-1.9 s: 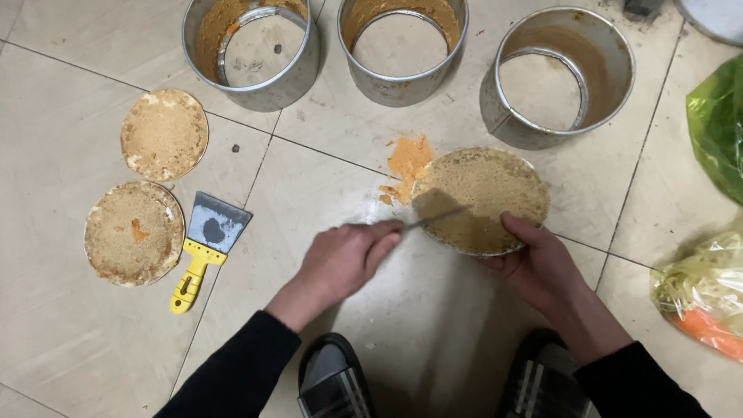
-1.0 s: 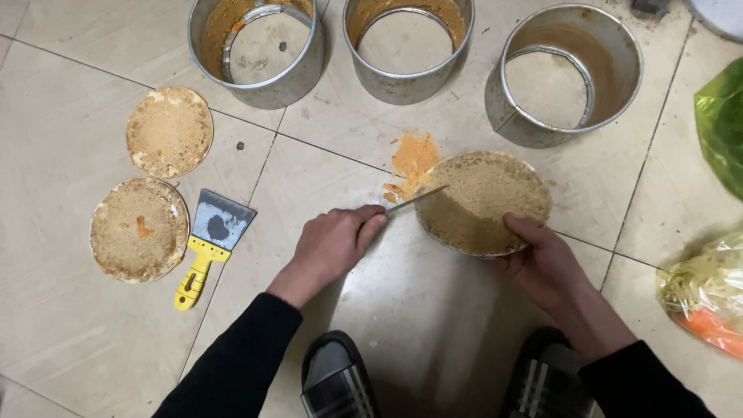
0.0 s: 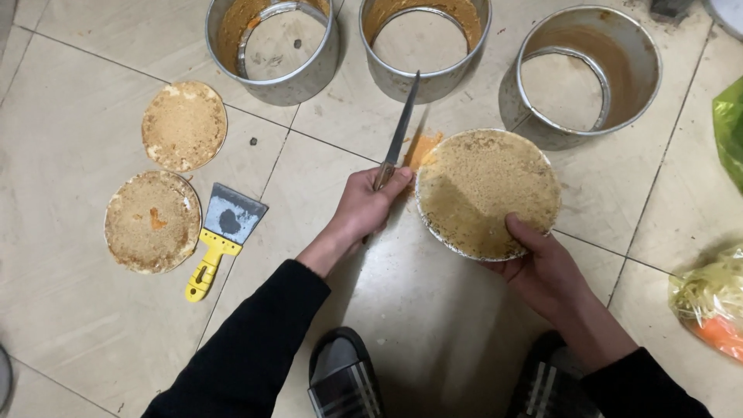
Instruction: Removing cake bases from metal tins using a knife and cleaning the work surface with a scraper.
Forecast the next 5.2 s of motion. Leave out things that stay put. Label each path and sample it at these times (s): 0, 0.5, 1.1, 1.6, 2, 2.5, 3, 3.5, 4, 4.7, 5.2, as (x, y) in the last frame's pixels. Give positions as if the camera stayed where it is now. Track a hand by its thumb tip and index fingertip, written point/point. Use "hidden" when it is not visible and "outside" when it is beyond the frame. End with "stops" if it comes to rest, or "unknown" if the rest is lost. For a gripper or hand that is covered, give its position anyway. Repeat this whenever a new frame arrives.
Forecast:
round crumb-coated metal tin base: (488, 194) (496, 185) (501, 188) (498, 197) (491, 202) (484, 178) (521, 184) (514, 188) (520, 186) (514, 190) (512, 194)
knife with wooden handle: (391, 157) (409, 172) (405, 190) (390, 171) (394, 170) (407, 185) (442, 232) (435, 226) (447, 231) (441, 231) (431, 224)
left hand: (405, 171)/(404, 191) (428, 195)/(420, 210) (420, 206)/(428, 221) (421, 203)/(410, 197) (424, 193)/(413, 205) (438, 199)/(422, 222) (427, 246)/(431, 235) (422, 239)/(422, 228) (434, 244)/(435, 231) (426, 243)/(428, 230) (419, 236)/(423, 226)
right hand: (515, 218)/(499, 208) (516, 210)/(500, 199) (521, 208)/(502, 203) (525, 212)/(505, 211) (519, 214)/(502, 211) (496, 224)/(479, 206) (527, 206)/(517, 195) (531, 205)/(512, 199) (531, 209)/(514, 201) (530, 210)/(515, 202) (529, 216)/(519, 208)

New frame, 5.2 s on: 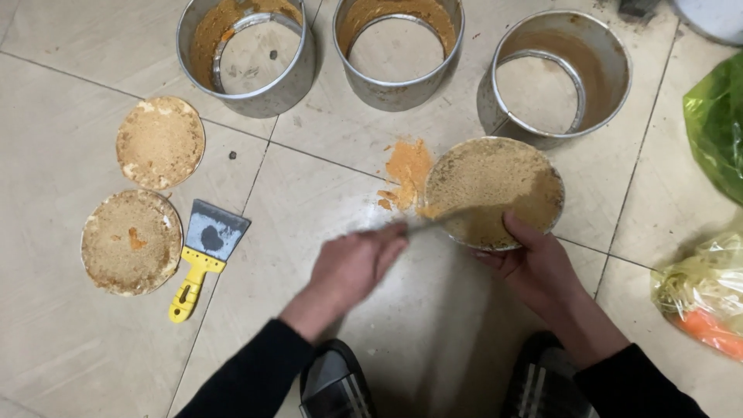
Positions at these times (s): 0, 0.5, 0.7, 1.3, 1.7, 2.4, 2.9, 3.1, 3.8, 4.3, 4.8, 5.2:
round crumb-coated metal tin base: (495, 194) (495, 194) (497, 193) (495, 195) (493, 196) (491, 203) (467, 208) (459, 213) (447, 206) (420, 198) (456, 195) (459, 195)
knife with wooden handle: (416, 228) (404, 222) (410, 225) (418, 235) (403, 220) (402, 221) (349, 179) (353, 189) (358, 211) (345, 196) (389, 229) (384, 246)
left hand: (405, 240)/(409, 229) (395, 232)/(396, 222) (398, 236)/(401, 228) (403, 236)/(404, 227) (394, 231)/(395, 220) (391, 232)/(391, 225) (355, 202)/(352, 202) (355, 210)/(350, 217) (354, 226)/(356, 214) (368, 216)/(361, 229) (384, 242)/(383, 239) (369, 258)/(373, 249)
right hand: (512, 215)/(502, 207) (514, 214)/(507, 205) (516, 213)/(507, 205) (519, 212)/(508, 203) (514, 216)/(505, 208) (511, 217)/(503, 218) (483, 215)/(478, 219) (471, 220)/(473, 218) (456, 231)/(460, 223) (435, 217)/(432, 204) (458, 218)/(458, 195) (475, 211)/(469, 190)

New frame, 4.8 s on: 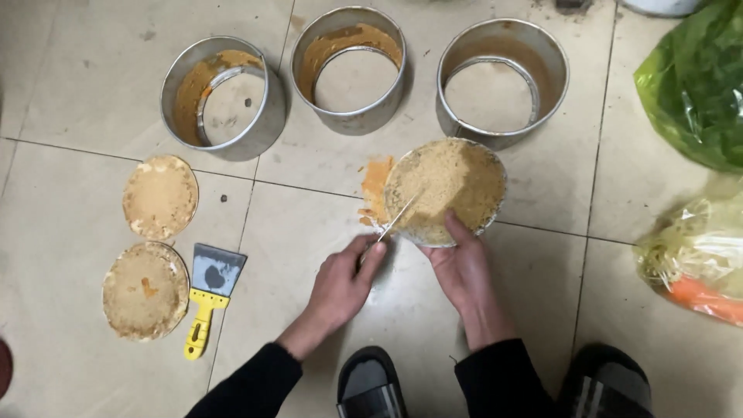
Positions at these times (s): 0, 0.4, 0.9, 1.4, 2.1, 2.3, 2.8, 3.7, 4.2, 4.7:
knife with wooden handle: (384, 233) (381, 250) (383, 233) (377, 233) (375, 232) (372, 231) (371, 230) (384, 237) (397, 240) (393, 233)
left hand: (380, 246)/(381, 244) (367, 263)/(372, 254) (374, 248)/(376, 240) (369, 253)/(372, 245) (369, 249)/(370, 243) (365, 244)/(365, 238) (366, 246)/(367, 242) (376, 252)/(378, 236) (385, 258)/(399, 234) (375, 248)/(390, 226)
right hand: (450, 215)/(449, 193) (464, 206)/(459, 186) (476, 207)/(472, 193) (473, 208)/(469, 195) (471, 211)/(464, 199) (470, 211)/(465, 199) (469, 213)/(464, 200) (474, 212)/(465, 199) (481, 214)/(459, 200) (481, 213)/(459, 201)

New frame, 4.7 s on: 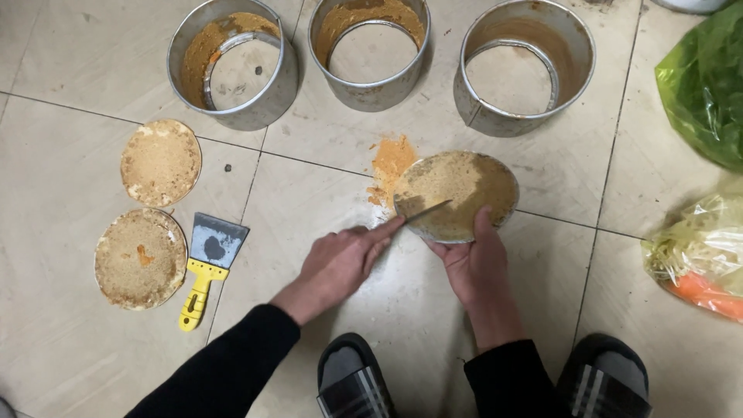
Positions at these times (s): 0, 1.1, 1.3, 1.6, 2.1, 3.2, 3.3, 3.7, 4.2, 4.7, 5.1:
round crumb-coated metal tin base: (456, 197) (452, 195) (450, 194) (451, 193) (453, 196) (447, 198) (446, 195) (440, 186) (472, 186) (467, 190) (467, 192)
knife with wooden handle: (404, 222) (408, 228) (413, 220) (423, 228) (415, 220) (391, 204) (357, 205) (368, 199) (404, 240) (406, 233) (394, 221)
left hand: (386, 236)/(401, 215) (403, 241)/(418, 226) (400, 239)/(415, 217) (406, 246)/(422, 227) (402, 236)/(418, 225) (382, 221)/(393, 198) (369, 207)/(364, 188) (394, 202)/(377, 233) (390, 248)/(400, 240) (394, 241)/(398, 237) (384, 233)/(387, 227)
right hand: (492, 205)/(469, 193) (489, 198)/(467, 190) (487, 202)/(465, 192) (487, 201)/(463, 194) (490, 201)/(466, 194) (486, 197)/(460, 191) (487, 193)/(461, 189) (473, 195)/(452, 178) (495, 199)/(486, 182) (494, 198)/(485, 188) (492, 196)/(482, 187)

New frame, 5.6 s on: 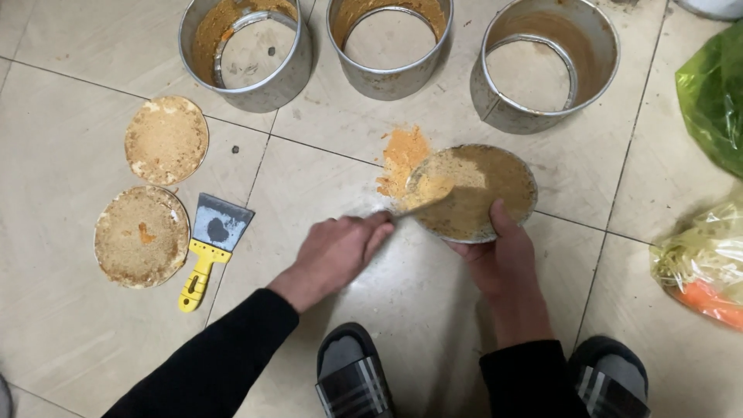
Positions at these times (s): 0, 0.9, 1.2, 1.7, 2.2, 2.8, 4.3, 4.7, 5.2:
round crumb-coated metal tin base: (471, 194) (469, 195) (462, 200) (457, 203) (462, 199) (484, 182) (485, 186) (475, 190) (475, 190)
knife with wooden handle: (399, 216) (397, 214) (402, 214) (392, 208) (389, 199) (422, 236) (418, 226) (404, 212) (402, 213)
left hand: (392, 228)/(392, 225) (393, 226)/(392, 223) (397, 225)/(392, 227) (383, 215)/(380, 221) (410, 207)/(393, 233) (403, 246)/(410, 241) (406, 234)/(406, 232) (391, 220)/(389, 217) (389, 219)/(388, 218)
right hand: (501, 200)/(488, 191) (498, 201)/(481, 196) (496, 201)/(477, 200) (489, 200)/(472, 199) (505, 194)/(481, 188) (503, 199)/(499, 180) (517, 197)/(500, 190) (505, 198)/(489, 190) (507, 198)/(488, 192)

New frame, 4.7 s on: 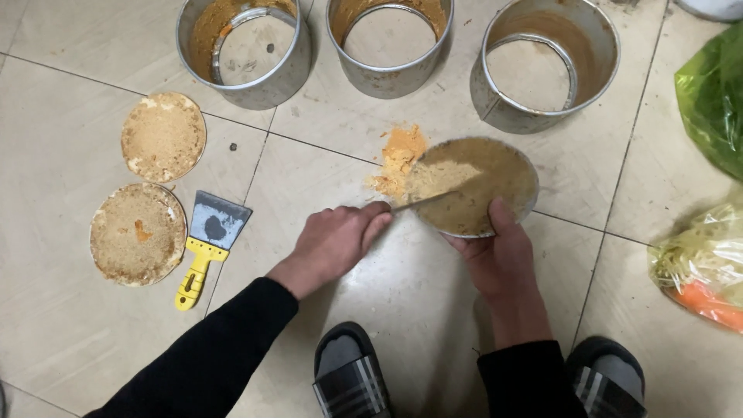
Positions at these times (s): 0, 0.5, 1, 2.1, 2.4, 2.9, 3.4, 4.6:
round crumb-coated metal tin base: (472, 187) (473, 186) (473, 189) (460, 194) (464, 192) (449, 194) (480, 180) (479, 181)
knife with wooden handle: (402, 208) (400, 209) (396, 209) (402, 212) (404, 212) (366, 179) (406, 216) (401, 210)
left hand: (388, 216)/(387, 213) (386, 215)/(386, 214) (382, 217)/(382, 218) (399, 224)/(386, 234) (397, 220)/(389, 234) (383, 183)/(375, 208) (399, 228)/(398, 235) (389, 221)/(390, 216)
right hand: (502, 195)/(486, 186) (505, 194)/(486, 188) (506, 199)/(488, 198) (495, 202)/(476, 196) (498, 196)/(477, 192) (502, 189)/(466, 187) (504, 193)/(493, 184) (509, 190)/(486, 191)

